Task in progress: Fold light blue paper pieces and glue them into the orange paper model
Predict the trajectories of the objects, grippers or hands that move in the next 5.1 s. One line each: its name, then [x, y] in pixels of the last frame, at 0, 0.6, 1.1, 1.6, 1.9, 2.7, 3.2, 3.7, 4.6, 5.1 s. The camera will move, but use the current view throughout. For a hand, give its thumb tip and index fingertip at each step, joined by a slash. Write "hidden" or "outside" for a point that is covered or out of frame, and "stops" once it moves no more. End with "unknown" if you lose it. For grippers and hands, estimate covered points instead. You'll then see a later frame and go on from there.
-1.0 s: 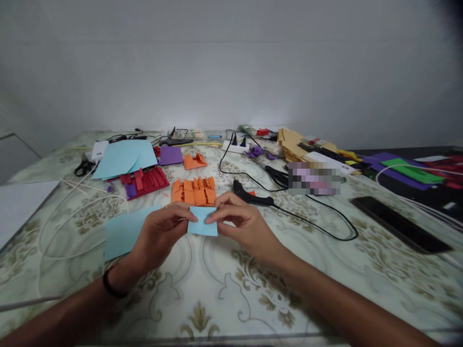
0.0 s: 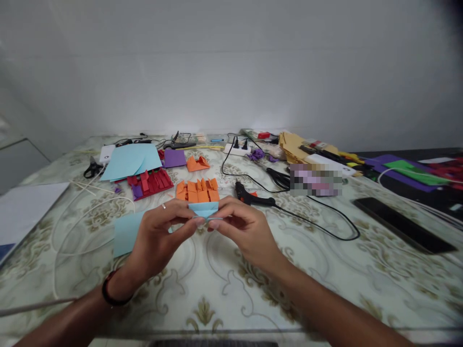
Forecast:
small folded light blue paper: [203, 210] [205, 215] [205, 217] [203, 217] [205, 219] [202, 218] [206, 225] [205, 235] [202, 224] [207, 221]
left hand: [200, 220]/[200, 223] [201, 224]/[193, 230] [205, 221]/[199, 210] [209, 223]/[198, 232] [209, 220]/[200, 231] [206, 229]/[209, 213] [205, 221]/[202, 227] [206, 226]/[205, 244] [207, 230]/[205, 231] [209, 228]/[207, 235]
right hand: [207, 223]/[211, 224] [209, 222]/[222, 231] [210, 218]/[221, 210] [203, 224]/[217, 234] [205, 223]/[218, 234] [209, 222]/[206, 222] [209, 220]/[210, 220] [206, 227]/[211, 236] [208, 221]/[207, 223] [209, 224]/[215, 232]

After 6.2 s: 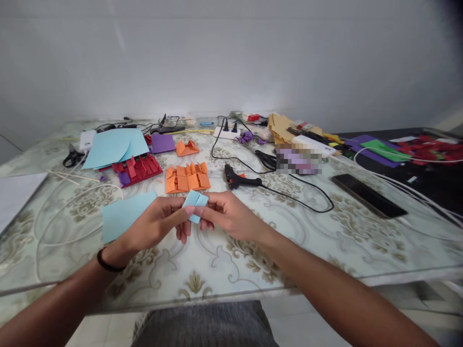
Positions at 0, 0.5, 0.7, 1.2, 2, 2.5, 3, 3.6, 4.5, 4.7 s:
small folded light blue paper: [195, 204] [195, 201] [196, 205] [192, 199] [192, 208] [185, 197] [180, 195] [185, 199] [189, 201] [189, 201]
black hot glue gun: [237, 180] [237, 180] [237, 180] [237, 180] [237, 180] [237, 182] [240, 170] [237, 194] [221, 206] [222, 206]
left hand: [198, 208]/[195, 227] [194, 209]/[194, 184] [200, 221]/[202, 190] [189, 202]/[197, 183] [197, 206]/[209, 201] [185, 193]/[194, 201] [184, 196]/[186, 187] [188, 208]/[193, 186] [186, 215]/[201, 187] [186, 215]/[200, 186]
right hand: [189, 214]/[196, 220] [195, 197]/[204, 220] [195, 198]/[208, 219] [195, 201]/[198, 192] [197, 200]/[195, 197] [245, 185]/[240, 174] [245, 178]/[241, 167] [220, 203]/[227, 204] [209, 212]/[221, 217] [209, 212]/[222, 217]

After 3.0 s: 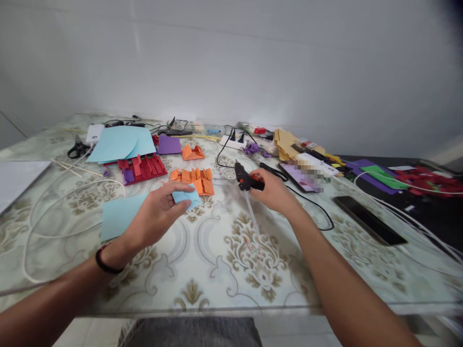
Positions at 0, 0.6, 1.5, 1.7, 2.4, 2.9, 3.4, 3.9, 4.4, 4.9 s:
small folded light blue paper: [187, 199] [192, 204] [196, 206] [196, 206] [191, 201] [190, 199] [190, 199] [196, 204] [204, 211] [204, 220]
black hot glue gun: [246, 180] [246, 205] [228, 215] [228, 215] [236, 208] [238, 204] [236, 200] [242, 190] [247, 193] [247, 193]
left hand: [191, 201]/[194, 192] [194, 213]/[201, 192] [192, 220]/[210, 194] [192, 220]/[209, 193] [189, 213]/[202, 187] [186, 211]/[200, 184] [185, 210]/[202, 188] [198, 217]/[207, 194] [205, 225]/[208, 200] [199, 228]/[207, 213]
right hand: [250, 189]/[247, 177] [227, 212]/[235, 214] [215, 219]/[227, 226] [214, 219]/[227, 226] [221, 212]/[236, 220] [224, 208]/[239, 215] [222, 203]/[235, 209] [244, 197]/[244, 187] [212, 224]/[208, 203] [227, 224]/[213, 209]

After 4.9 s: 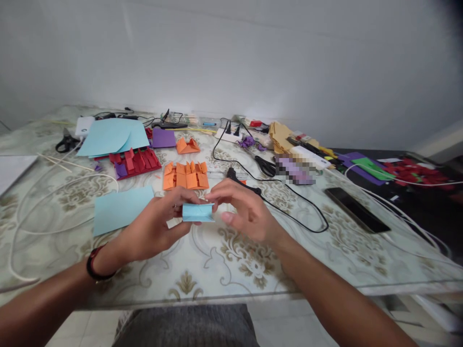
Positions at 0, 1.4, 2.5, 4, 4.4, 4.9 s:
small folded light blue paper: [197, 212] [199, 222] [198, 214] [201, 213] [200, 216] [192, 200]
left hand: [192, 221]/[200, 205] [193, 218]/[196, 223] [193, 210]/[191, 217] [196, 213]/[204, 209] [196, 211]/[202, 211] [181, 199]/[191, 200]
right hand: [219, 215]/[205, 201] [200, 221]/[202, 221] [206, 212]/[209, 216] [204, 214]/[202, 202] [201, 211]/[201, 206] [238, 189]/[238, 178]

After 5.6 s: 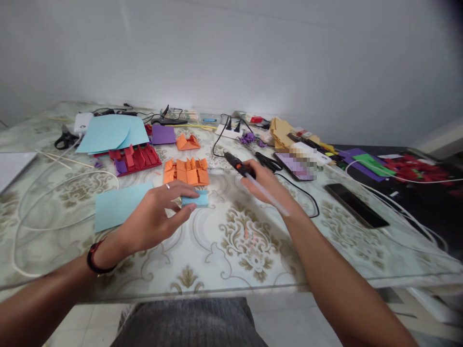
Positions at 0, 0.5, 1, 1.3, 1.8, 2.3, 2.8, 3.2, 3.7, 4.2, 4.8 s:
small folded light blue paper: [195, 199] [190, 191] [190, 196] [191, 196] [191, 195] [188, 193] [186, 190] [184, 187] [184, 186] [186, 187] [196, 200]
black hot glue gun: [240, 167] [254, 181] [225, 199] [223, 201] [223, 201] [225, 199] [227, 196] [231, 194] [234, 191] [235, 180] [233, 181]
left hand: [195, 205]/[200, 200] [189, 200]/[193, 185] [191, 204]/[199, 190] [191, 204]/[199, 191] [191, 205]/[199, 189] [190, 202]/[196, 186] [186, 198]/[194, 186] [185, 195]/[191, 180] [183, 195]/[191, 181] [185, 195]/[192, 185] [195, 208]/[202, 202]
right hand: [241, 178]/[239, 171] [235, 191]/[239, 194] [217, 210]/[222, 211] [215, 211]/[217, 213] [215, 210]/[218, 213] [216, 208]/[221, 210] [218, 205]/[224, 208] [219, 201]/[229, 205] [221, 198]/[231, 203] [226, 187]/[234, 189] [239, 183]/[230, 175]

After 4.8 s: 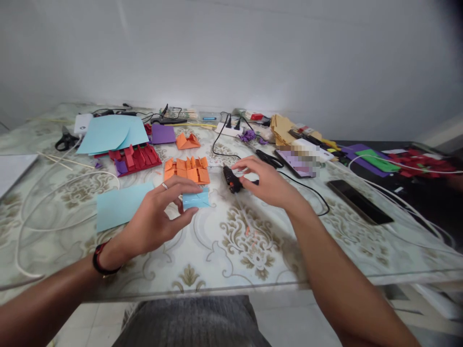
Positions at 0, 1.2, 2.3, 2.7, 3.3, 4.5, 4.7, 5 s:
small folded light blue paper: [195, 199] [202, 208] [201, 210] [200, 217] stops
left hand: [194, 207]/[202, 200] [201, 216]/[206, 211] [195, 205]/[193, 211] [198, 212]/[198, 214] [197, 210]/[197, 211] [198, 211]/[196, 215] [194, 208]/[192, 214] [192, 207]/[192, 213]
right hand: [239, 181]/[230, 173] [205, 205]/[206, 202] [205, 207]/[208, 209] [201, 215]/[204, 216] [204, 210]/[208, 213] [203, 212]/[206, 216] [204, 208]/[204, 210] [204, 207]/[204, 209]

